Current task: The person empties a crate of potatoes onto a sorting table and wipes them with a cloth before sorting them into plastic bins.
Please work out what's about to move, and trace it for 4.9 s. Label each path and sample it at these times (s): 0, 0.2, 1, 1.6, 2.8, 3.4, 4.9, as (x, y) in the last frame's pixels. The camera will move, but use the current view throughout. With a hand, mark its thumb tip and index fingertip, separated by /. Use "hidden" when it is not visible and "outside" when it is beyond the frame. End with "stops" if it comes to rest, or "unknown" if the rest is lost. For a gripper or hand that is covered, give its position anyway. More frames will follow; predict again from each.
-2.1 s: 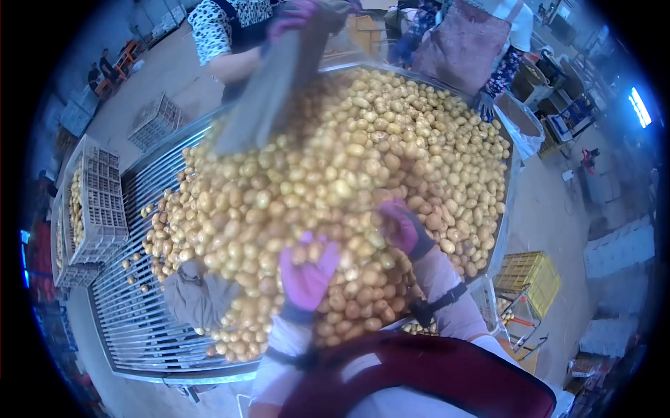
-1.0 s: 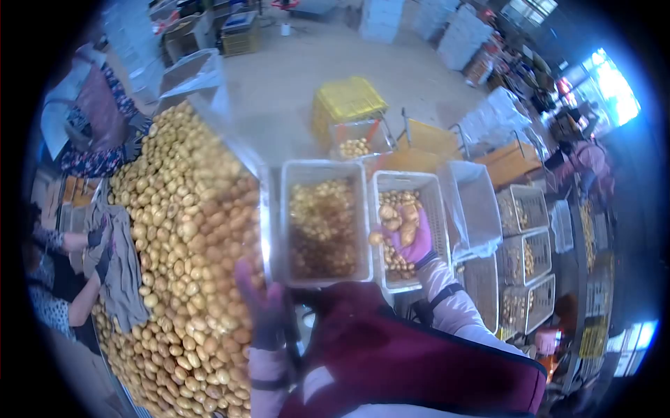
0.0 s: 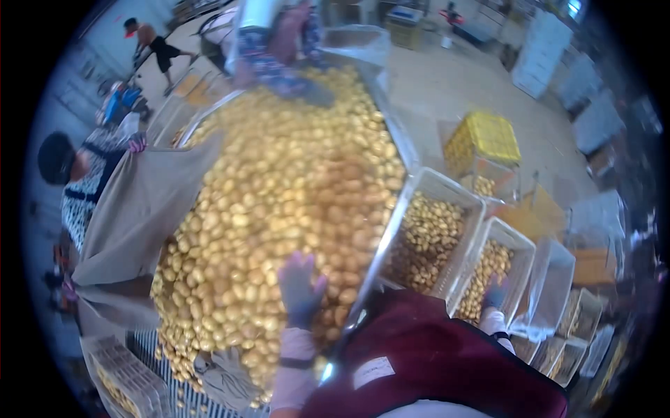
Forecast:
handful of potatoes: hidden hidden hidden hidden (308, 258) (485, 263) hidden
left hand: (322, 278)/(307, 258) (316, 278)/(297, 260) (261, 241)/(248, 230) (257, 237)/(254, 235) (322, 266)/(309, 245) (380, 270)/(356, 236) (289, 277)/(271, 264)
right hand: (492, 275)/(502, 271) (370, 224)/(375, 197) (256, 191)/(246, 186) (251, 225)/(254, 226) (309, 226)/(288, 242) (497, 257)/(480, 257) (262, 134)/(263, 124)

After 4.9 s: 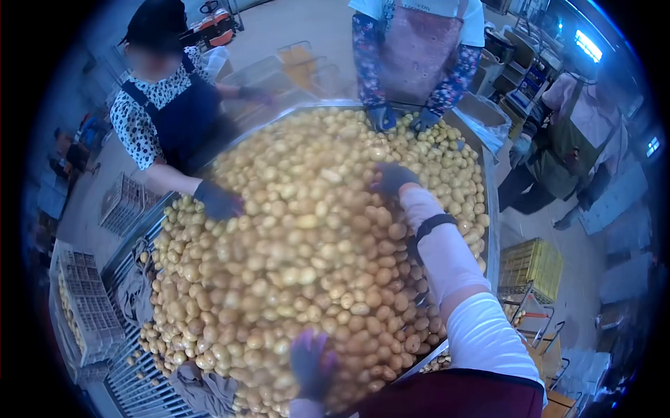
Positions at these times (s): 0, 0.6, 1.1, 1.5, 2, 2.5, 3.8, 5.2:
left hand: (336, 355)/(324, 335) (335, 357)/(324, 338) (335, 359)/(329, 341) (334, 353)/(326, 336) (334, 350)/(326, 332) (333, 351)/(325, 333) (357, 277)/(355, 255) (421, 387)/(430, 366)
right hand: (375, 183)/(379, 171) (440, 259)/(421, 253) (519, 362)/(514, 359) (408, 293)/(415, 272) (432, 218)/(434, 208) (392, 236)/(392, 221) (409, 230)/(414, 221) (503, 370)/(492, 363)

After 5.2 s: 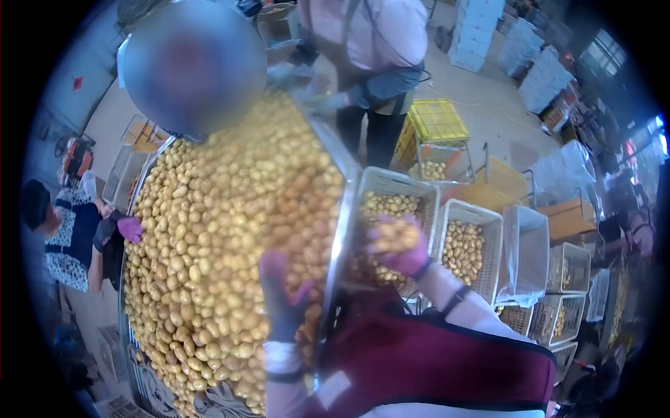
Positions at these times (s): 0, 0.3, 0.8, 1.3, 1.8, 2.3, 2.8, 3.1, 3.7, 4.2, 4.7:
handful of potatoes: (394, 236) (484, 249) hidden hidden hidden hidden hidden hidden hidden hidden hidden
left hand: (306, 281)/(281, 256) (251, 310)/(228, 298) (255, 311)/(240, 301) (253, 309)/(239, 299) (253, 310)/(239, 300) (253, 312)/(237, 301) (255, 315)/(238, 307) (229, 288)/(217, 278) (232, 271)/(228, 270) (196, 295)/(203, 280) (198, 303)/(201, 289)
right hand: (407, 217)/(383, 219) (479, 234)/(469, 228) (257, 229)/(250, 223) (269, 232)/(263, 227) (251, 205)/(246, 201) (259, 178)/(258, 169) (398, 198)/(408, 187) (388, 213)/(396, 196) (225, 190)/(215, 177) (215, 249)/(207, 240) (189, 247)/(179, 236)

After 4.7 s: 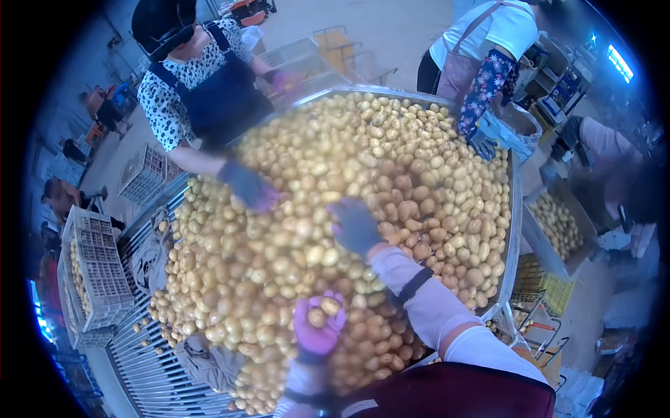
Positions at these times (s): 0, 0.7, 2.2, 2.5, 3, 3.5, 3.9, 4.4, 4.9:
handful of potatoes: (322, 311) (328, 301) (331, 308) (325, 310) (453, 386) hidden hidden hidden hidden
single potato: hidden hidden hidden hidden hidden hidden outside (490, 404) hidden
left hand: (304, 300)/(319, 290) (328, 296)/(333, 277) (327, 303)/(326, 285) (335, 313)/(324, 293) (463, 391)/(470, 386) outside/(481, 410) (416, 367)/(418, 344) (359, 357)/(355, 337) (364, 359)/(356, 332)
right hand: (334, 229)/(335, 209) (348, 236)/(346, 218) (356, 220)/(357, 207) (359, 241)/(361, 223) (454, 388)/(455, 371) outside outside (478, 405)/(500, 394) (419, 305)/(438, 283)

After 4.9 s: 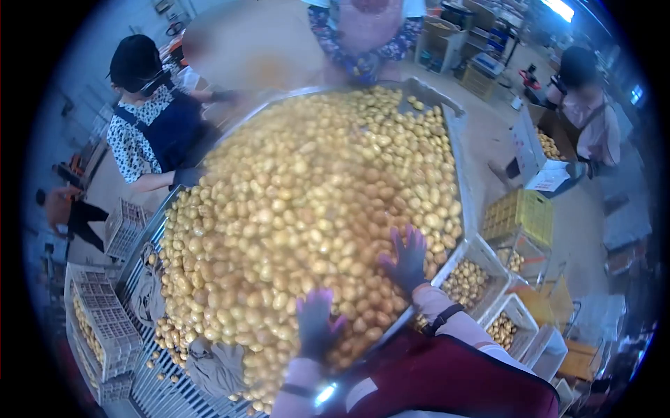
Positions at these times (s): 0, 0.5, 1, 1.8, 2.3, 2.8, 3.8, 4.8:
handful of potatoes: hidden hidden hidden (309, 274) (312, 271) (317, 290) hidden hidden
left hand: (346, 317)/(330, 292) (348, 308)/(330, 291) (300, 249)/(306, 243) (301, 262)/(302, 253) (310, 260)/(306, 248) (304, 276)/(312, 264) (322, 306)/(308, 285) (320, 280)/(309, 265)
right hand: (383, 256)/(393, 231) (326, 165)/(330, 160) (325, 214)/(323, 201) (334, 187)/(333, 182) (334, 183)/(333, 178) (456, 233)/(434, 234) (509, 337)/(506, 337) (362, 201)/(347, 184)

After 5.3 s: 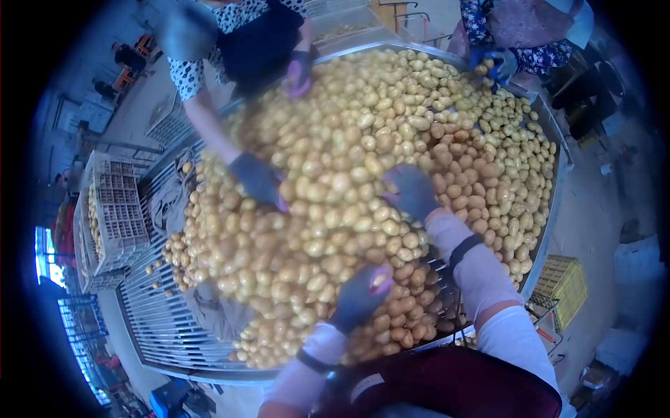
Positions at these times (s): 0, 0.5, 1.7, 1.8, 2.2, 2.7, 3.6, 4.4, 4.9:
handful of potatoes: (379, 280) hidden hidden hidden hidden (356, 303) (433, 417) (451, 390) (455, 392)
left hand: (390, 282)/(384, 270) (301, 232)/(291, 209) (363, 306)/(359, 298) (365, 301)/(360, 294) (364, 299)/(359, 292) (368, 298)/(368, 293) outside/(449, 414) (456, 377)/(472, 378) (462, 382)/(477, 381)
right hand: (387, 192)/(388, 176) (380, 244)/(381, 229) (471, 197)/(486, 175) (474, 178)/(486, 158) (418, 135)/(418, 124) (472, 182)/(465, 177) (545, 326)/(536, 305) outside/(418, 417) outside

